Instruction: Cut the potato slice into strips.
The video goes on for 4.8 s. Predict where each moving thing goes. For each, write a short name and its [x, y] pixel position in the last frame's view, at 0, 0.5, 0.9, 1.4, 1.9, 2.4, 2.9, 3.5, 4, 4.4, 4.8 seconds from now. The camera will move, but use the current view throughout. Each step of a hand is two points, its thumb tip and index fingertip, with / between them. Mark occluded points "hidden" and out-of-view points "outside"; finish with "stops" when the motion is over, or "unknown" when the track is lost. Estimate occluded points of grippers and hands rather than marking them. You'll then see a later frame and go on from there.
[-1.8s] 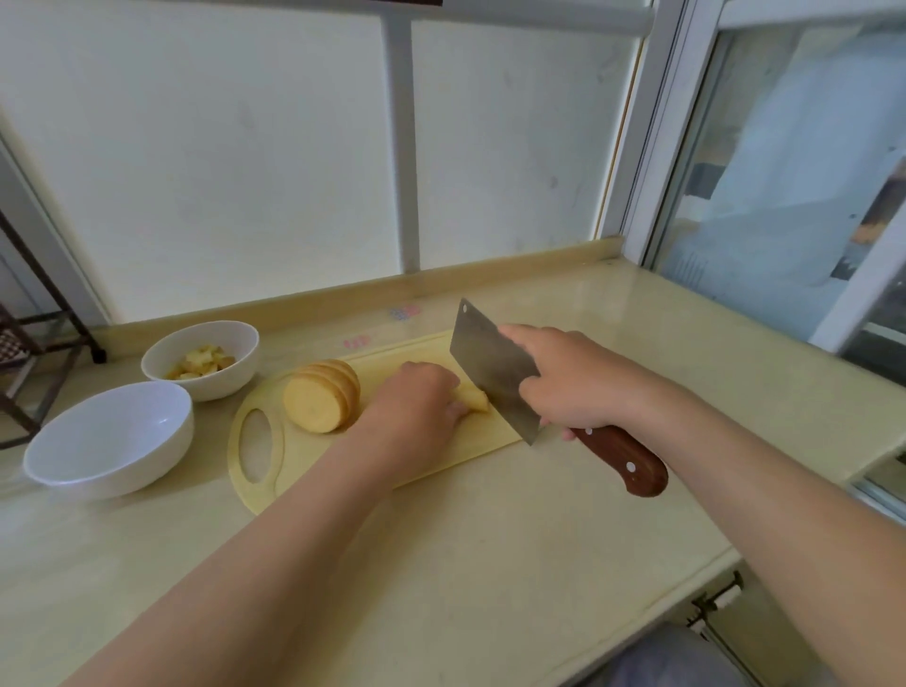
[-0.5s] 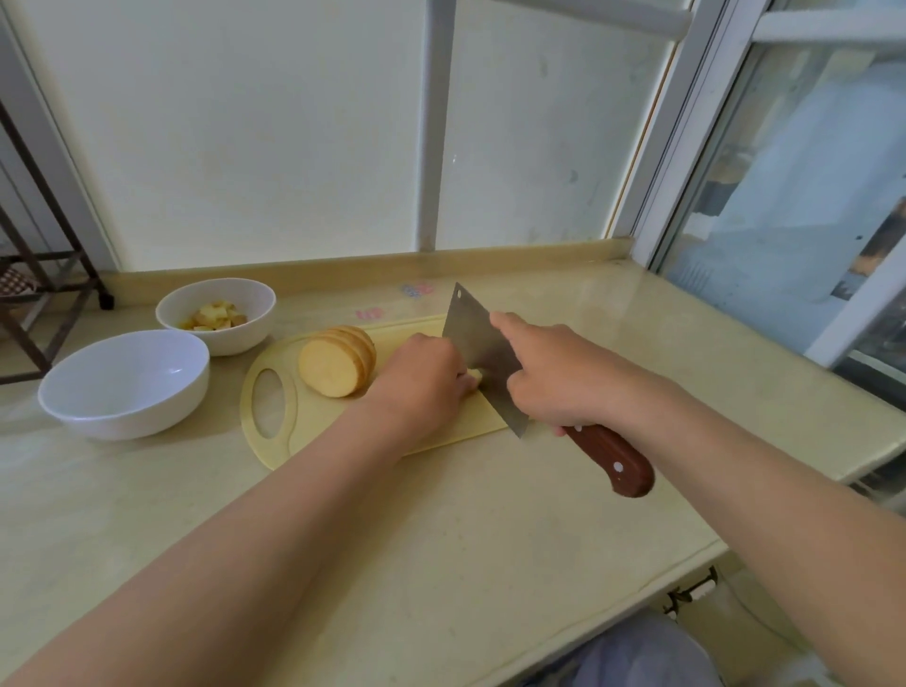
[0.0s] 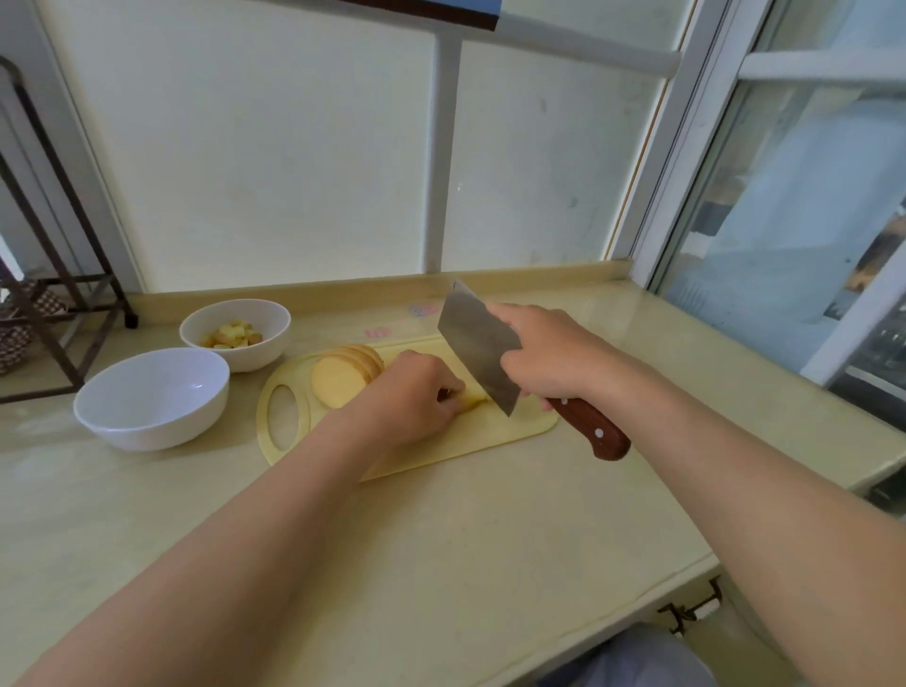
cleaver with brown wooden handle: [488, 351] [490, 365] [492, 381] [475, 360] [477, 366] [474, 367] [455, 362] [521, 370] [553, 382] [508, 393] [499, 403]
left hand: [459, 398]/[442, 407] [459, 397]/[441, 405] [458, 399]/[440, 406] [450, 398]/[438, 406] [443, 393]/[444, 405] [443, 391]/[443, 405] [439, 393]/[431, 410] [444, 396]/[435, 407] [477, 396]/[464, 359] [483, 394]/[466, 356] [485, 392]/[477, 354]
right hand: [523, 359]/[481, 297] [527, 365]/[471, 318] [523, 380]/[480, 321] [510, 365]/[468, 308] [514, 369]/[462, 311] [511, 371]/[467, 336] [481, 378]/[456, 313] [556, 383]/[541, 337] [587, 400]/[571, 351] [542, 419]/[508, 375] [524, 421]/[501, 366]

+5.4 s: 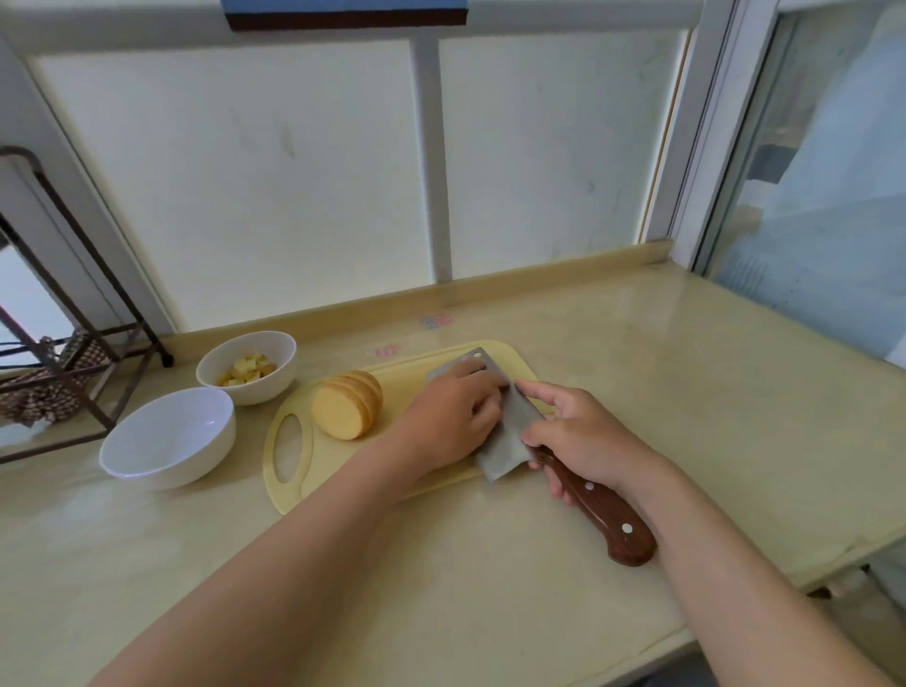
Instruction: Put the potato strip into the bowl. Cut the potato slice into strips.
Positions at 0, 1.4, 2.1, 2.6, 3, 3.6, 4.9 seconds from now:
cleaver with brown wooden handle: [511, 422] [302, 334] [376, 298] [482, 351] [481, 357] [476, 359] [475, 367]
left hand: [492, 395]/[506, 386] [251, 323]/[262, 326] [300, 311]/[320, 300] [438, 431]/[431, 444] [444, 436]/[450, 426] [252, 317]/[262, 307] [376, 425]/[370, 361]
right hand: [528, 435]/[503, 378] [335, 330]/[310, 316] [410, 298]/[390, 258] [519, 374]/[498, 325] [518, 378]/[497, 330] [512, 379]/[490, 332] [511, 385]/[487, 336]

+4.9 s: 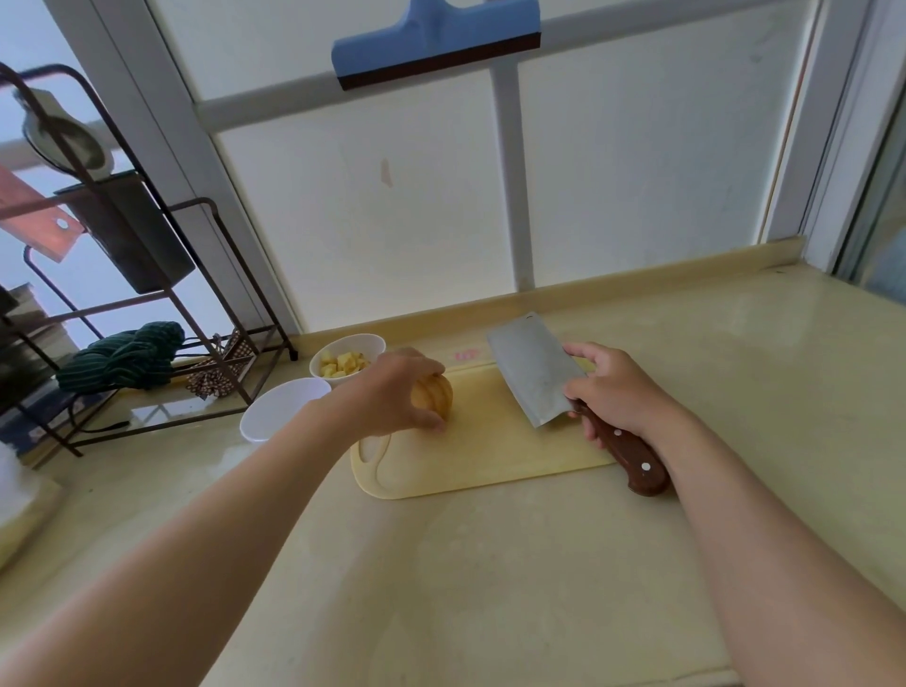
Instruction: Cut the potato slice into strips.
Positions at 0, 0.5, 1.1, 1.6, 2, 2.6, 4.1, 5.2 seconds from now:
cleaver with brown wooden handle: [542, 374] [541, 374] [542, 374] [541, 375] [539, 377] [539, 377] [568, 378] [538, 382]
stack of round potato slices: [432, 398] [426, 402] [434, 380] [433, 396] [417, 390] stops
single round potato slice: hidden hidden hidden hidden hidden [395, 359] [525, 415] [529, 427]
left hand: [443, 421]/[443, 363] [422, 435]/[445, 364] [425, 395]/[425, 362] [443, 425]/[446, 346] [446, 378]/[411, 348] [421, 367]/[392, 352] [525, 425]/[531, 402] [522, 424]/[540, 422]
right hand: [576, 393]/[556, 345] [575, 394]/[555, 344] [576, 393]/[556, 345] [575, 393]/[554, 346] [573, 394]/[554, 346] [573, 394]/[554, 347] [605, 392]/[576, 344] [565, 396]/[518, 329]

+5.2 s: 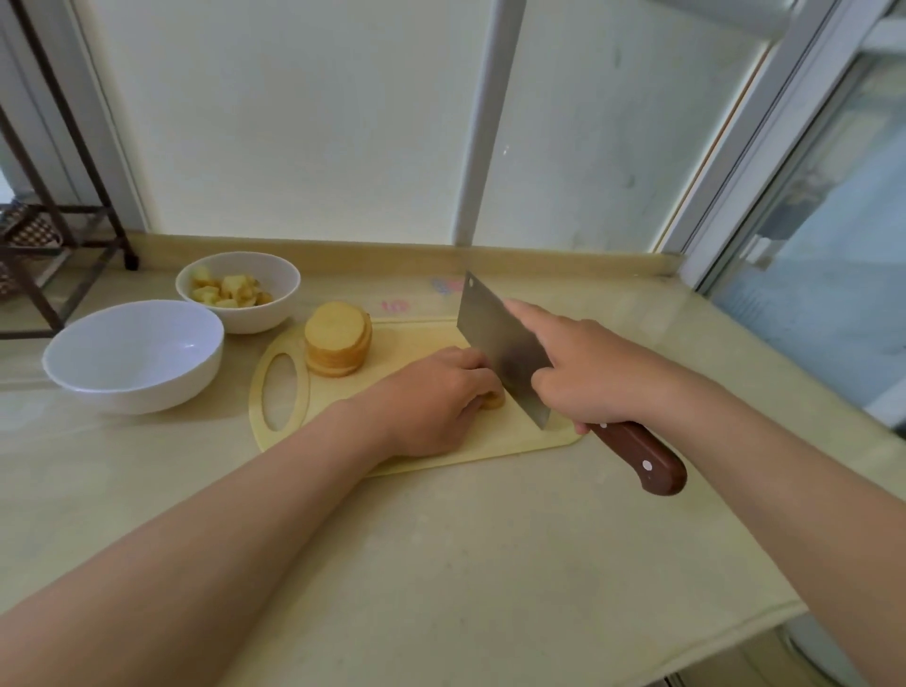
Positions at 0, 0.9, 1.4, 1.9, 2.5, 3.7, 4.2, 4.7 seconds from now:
cleaver with brown wooden handle: [514, 353] [504, 362] [508, 358] [510, 363] [511, 376] [496, 369] [474, 345] [484, 359]
left hand: [484, 396]/[498, 395] [479, 398]/[493, 395] [473, 398]/[475, 404] [475, 399]/[478, 407] [475, 397]/[477, 405] [465, 392]/[466, 401] [458, 393]/[463, 396] [454, 389]/[457, 397]
right hand: [547, 373]/[496, 288] [535, 383]/[488, 301] [546, 375]/[499, 290] [547, 380]/[499, 293] [542, 395]/[495, 308] [528, 388]/[486, 301] [507, 367]/[473, 281] [522, 380]/[482, 291]

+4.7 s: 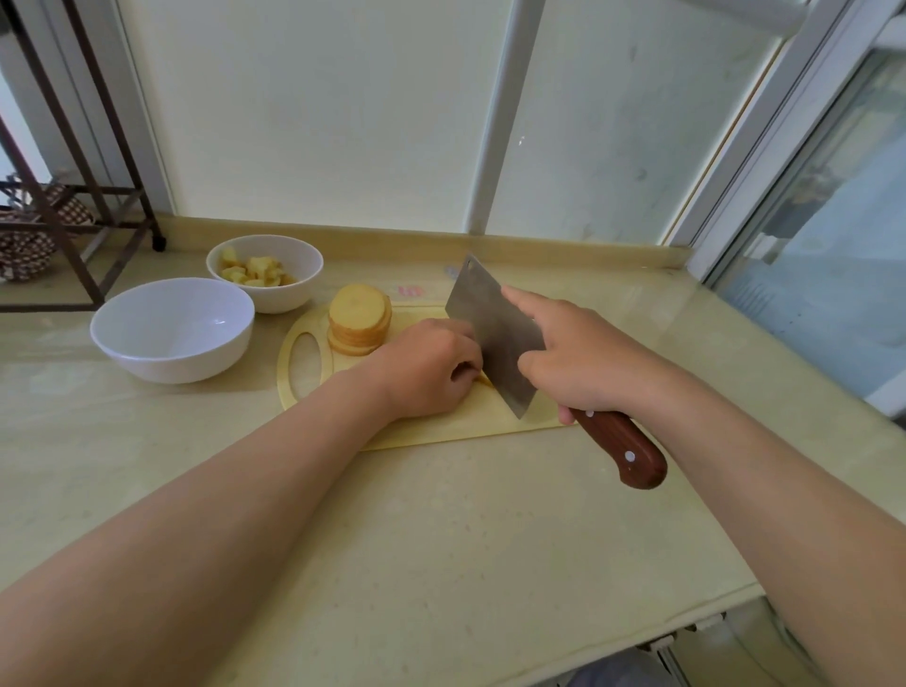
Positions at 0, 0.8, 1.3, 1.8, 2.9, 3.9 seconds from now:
cleaver with brown wooden handle: [501, 340] [476, 321] [544, 329] [567, 351] [518, 330] [519, 333]
single round potato slice: [483, 377] [483, 377] [483, 377] [505, 364] stops
left hand: [470, 369]/[473, 377] [467, 371]/[476, 375] [468, 371]/[468, 376] [473, 368]/[476, 348] [493, 384]/[486, 359] [509, 379]/[483, 368]
right hand: [538, 359]/[500, 275] [510, 353]/[478, 266] [590, 348]/[552, 270] [609, 373]/[577, 300] [562, 346]/[509, 275] [548, 353]/[517, 276]

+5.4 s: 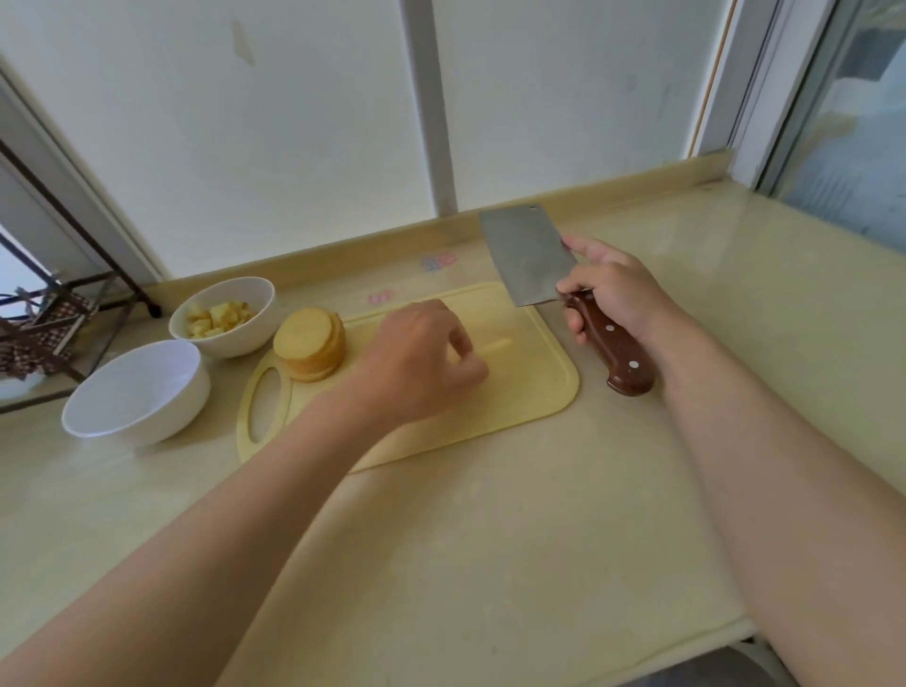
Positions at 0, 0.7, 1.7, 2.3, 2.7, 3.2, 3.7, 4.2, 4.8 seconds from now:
cleaver with brown wooden handle: [534, 261] [528, 268] [469, 326] [460, 338] [460, 350] [444, 326] [439, 344] [412, 330] [432, 343]
single round potato slice: [462, 354] [432, 375] [403, 385] [369, 409] stops
left hand: [474, 358]/[465, 361] [442, 399]/[449, 360] [444, 393]/[456, 386] [444, 386]/[452, 388] [445, 384]/[455, 385] [432, 392]/[432, 387] [430, 388]/[433, 391] [433, 390]/[437, 389] [416, 391]/[418, 391]
right hand: [560, 288]/[556, 236] [557, 293]/[549, 240] [506, 332]/[448, 256] [497, 347]/[432, 267] [496, 364]/[433, 282] [482, 339]/[430, 254] [481, 361]/[419, 272] [454, 358]/[406, 264] [475, 358]/[414, 266]

